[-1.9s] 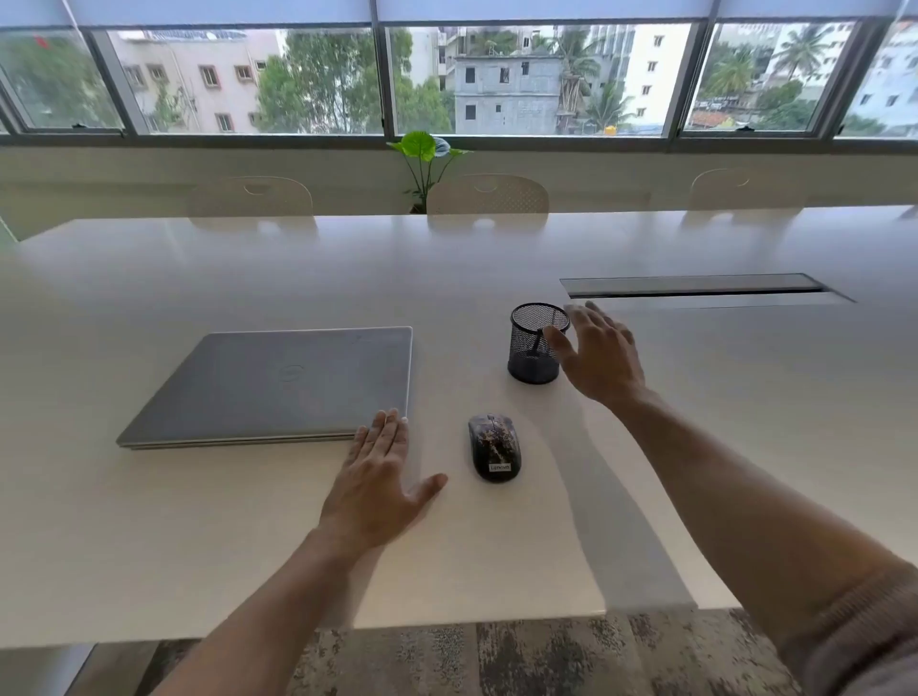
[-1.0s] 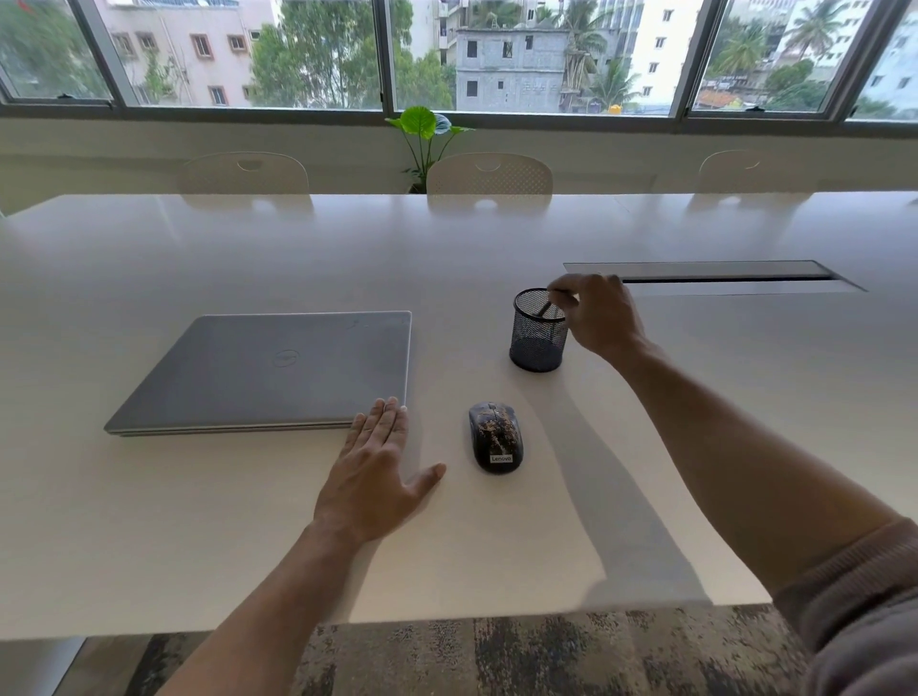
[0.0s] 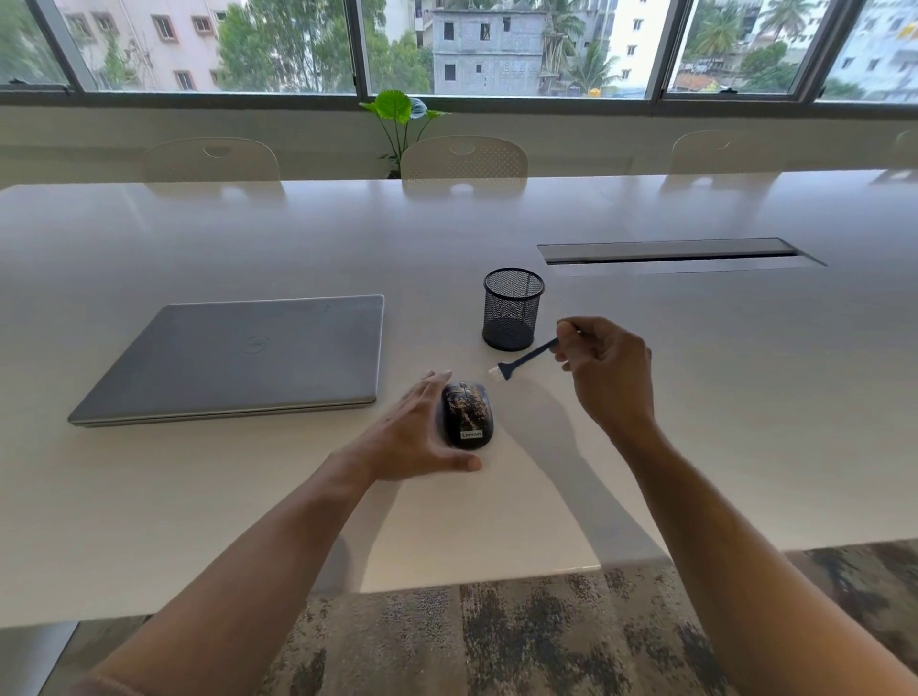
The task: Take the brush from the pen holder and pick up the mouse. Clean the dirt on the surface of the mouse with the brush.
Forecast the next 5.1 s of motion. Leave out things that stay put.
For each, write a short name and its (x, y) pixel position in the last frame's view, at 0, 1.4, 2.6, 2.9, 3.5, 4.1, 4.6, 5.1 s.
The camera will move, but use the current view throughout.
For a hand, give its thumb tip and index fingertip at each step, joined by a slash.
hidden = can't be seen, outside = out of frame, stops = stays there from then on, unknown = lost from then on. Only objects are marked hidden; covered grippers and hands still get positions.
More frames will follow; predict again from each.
black Lenovo computer mouse: (466, 415) (477, 487) outside outside outside outside outside outside
small blue brush with white bristles: (534, 353) (575, 417) (552, 593) (575, 639) (541, 661) (535, 654) (524, 647) (537, 651)
left hand: (484, 465)/(446, 371) (498, 563)/(464, 428) outside/(454, 618) outside/(464, 642) outside/(458, 680) outside/(448, 678) outside/(441, 668) outside/(436, 656)
right hand: (565, 325)/(555, 327) (618, 384)/(612, 389) (587, 585)/(566, 588) (597, 638)/(586, 618) (546, 645)/(543, 651) (543, 636)/(539, 644) (537, 633)/(531, 642) (549, 638)/(544, 648)

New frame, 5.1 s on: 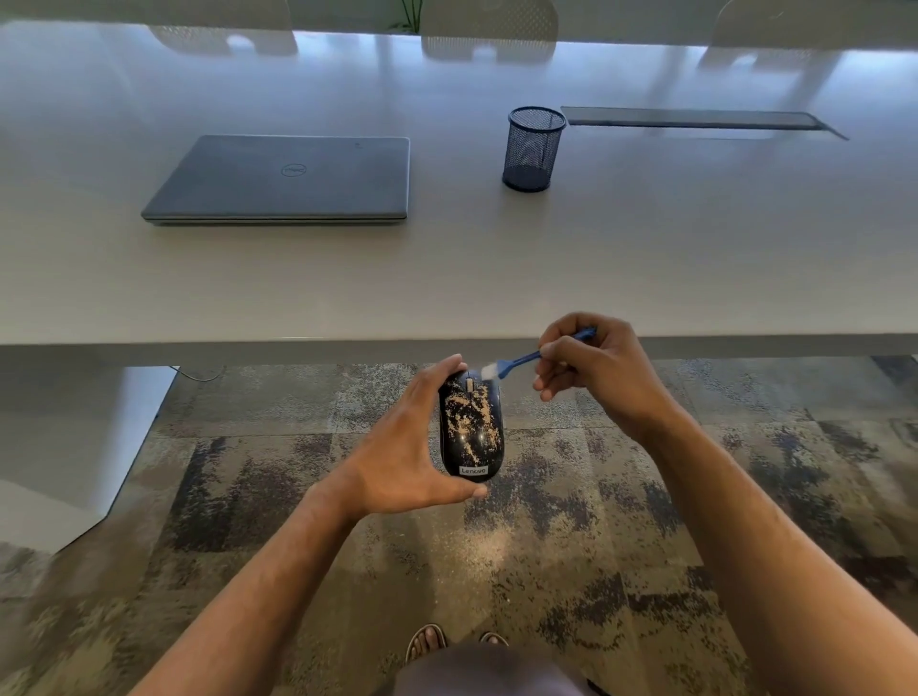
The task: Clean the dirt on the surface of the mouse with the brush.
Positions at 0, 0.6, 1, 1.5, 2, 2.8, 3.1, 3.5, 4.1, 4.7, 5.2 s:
black Lenovo computer mouse: (470, 425) (461, 421) (460, 421) (465, 415) (471, 411) (465, 406) (465, 406) (463, 405) (464, 398) stops
small blue brush with white bristles: (538, 353) (551, 347) (532, 348) (546, 351) (553, 347) (559, 370) (544, 360) (534, 339) (520, 343) (542, 364) (550, 365)
left hand: (487, 493)/(463, 359) (474, 488)/(452, 357) (471, 490)/(450, 355) (477, 483)/(456, 352) (485, 477)/(459, 347) (481, 469)/(453, 343) (480, 469)/(454, 343) (479, 467)/(453, 341) (479, 461)/(451, 337) (482, 452)/(451, 331) (477, 453)/(448, 333)
right hand: (547, 349)/(543, 353) (556, 342)/(551, 344) (538, 345)/(535, 348) (552, 344)/(548, 346) (559, 344)/(554, 343) (566, 364)/(562, 366) (555, 359)/(551, 360) (537, 337)/(534, 338) (530, 342)/(526, 343) (550, 361)/(547, 363) (553, 361)/(551, 361)

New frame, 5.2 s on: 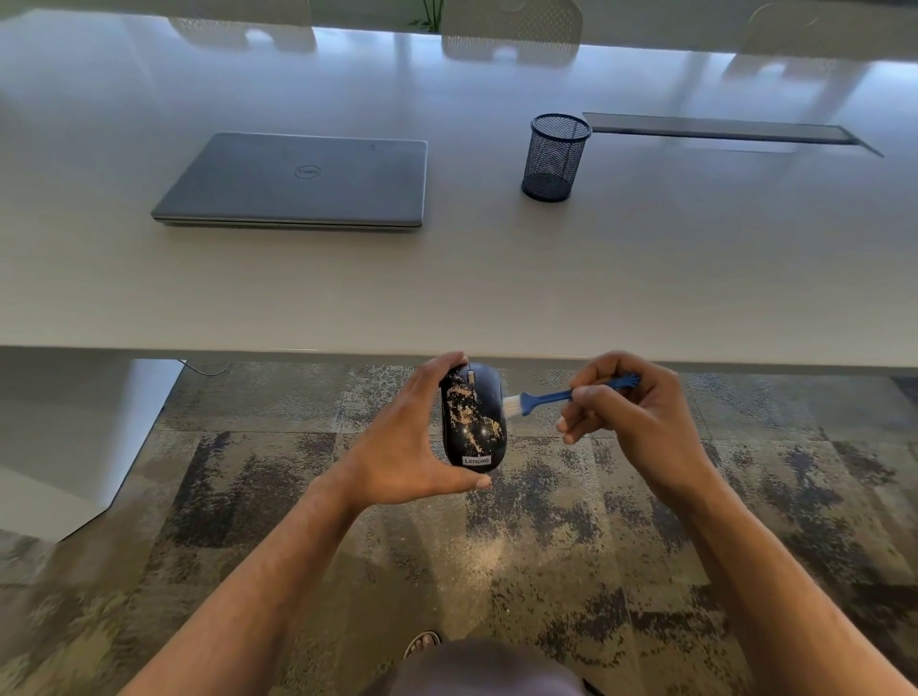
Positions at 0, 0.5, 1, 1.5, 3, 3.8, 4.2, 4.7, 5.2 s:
black Lenovo computer mouse: (473, 418) (468, 419) (471, 418) (472, 417) (482, 400) (477, 400) (476, 395) (484, 395) (484, 393)
small blue brush with white bristles: (569, 395) (575, 394) (572, 403) (573, 397) (539, 361) (549, 363) (571, 373) (569, 374) (561, 396)
left hand: (488, 483)/(462, 353) (485, 486)/(459, 355) (487, 487)/(462, 356) (488, 485)/(465, 353) (498, 467)/(473, 339) (494, 466)/(470, 338) (494, 459)/(467, 334) (500, 461)/(472, 334) (502, 458)/(473, 333)
right hand: (574, 391)/(571, 391) (581, 392)/(576, 393) (577, 400)/(575, 400) (573, 395)/(571, 395) (543, 360)/(542, 359) (551, 363)/(551, 362) (577, 373)/(573, 372) (577, 376)/(575, 377) (562, 396)/(564, 396)

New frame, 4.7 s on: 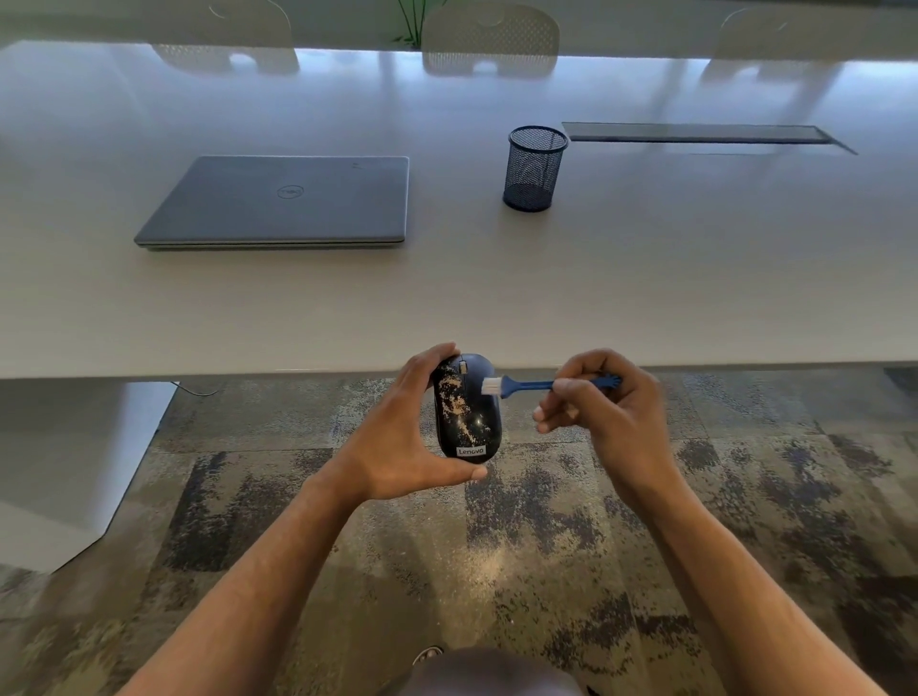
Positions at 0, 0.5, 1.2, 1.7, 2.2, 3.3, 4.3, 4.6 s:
small blue brush with white bristles: (551, 385) (543, 407) (565, 437) (551, 452) (559, 443) (572, 427) (536, 359) (539, 353)
right hand: (559, 385)/(557, 387) (544, 407)/(545, 407) (565, 440)/(564, 435) (558, 457)/(556, 449) (569, 442)/(571, 441) (578, 423)/(576, 425) (547, 356)/(543, 357) (550, 353)/(546, 355)

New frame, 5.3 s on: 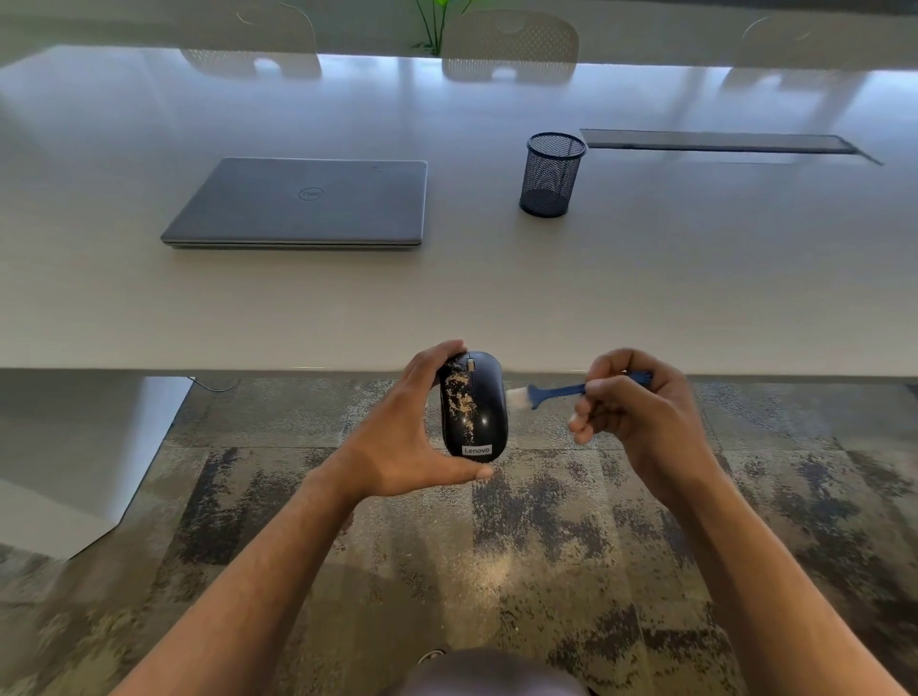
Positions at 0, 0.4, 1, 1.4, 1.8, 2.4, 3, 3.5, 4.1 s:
black Lenovo computer mouse: (473, 406) (475, 404) (456, 396) (422, 388) (431, 401) (438, 407) (449, 420) (445, 431) (447, 443)
small blue brush with white bristles: (578, 389) (580, 381) (587, 382) (565, 412) (531, 399) (539, 399) (557, 382) (568, 386) (558, 382)
left hand: (491, 474)/(466, 346) (491, 473)/(467, 343) (471, 466)/(453, 336) (431, 464)/(422, 328) (439, 480)/(427, 339) (449, 489)/(433, 345) (460, 503)/(449, 352) (456, 515)/(448, 360) (455, 530)/(451, 369)
right hand: (588, 386)/(586, 386) (588, 380)/(587, 380) (598, 381)/(594, 377) (575, 409)/(561, 398) (535, 402)/(526, 390) (543, 399)/(535, 390) (562, 386)/(554, 375) (574, 390)/(562, 380) (563, 376)/(553, 370)

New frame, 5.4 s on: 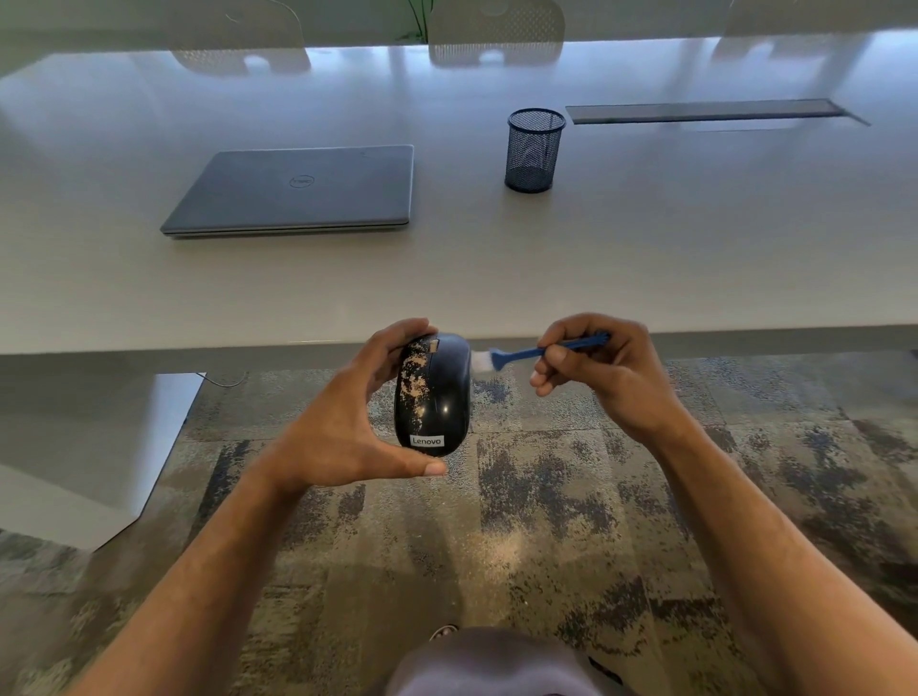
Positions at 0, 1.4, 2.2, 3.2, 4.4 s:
black Lenovo computer mouse: (433, 395) (432, 392) (427, 386) (415, 376) (413, 372)
small blue brush with white bristles: (539, 352) (521, 305) (526, 353) (520, 375) (519, 376)
left hand: (444, 472)/(434, 327) (439, 469)/(432, 327) (438, 460)/(424, 323) (425, 450)/(410, 319) (426, 445)/(410, 316)
right hand: (549, 353)/(538, 341) (530, 309)/(519, 302) (538, 359)/(527, 350) (533, 377)/(521, 366) (529, 378)/(518, 368)

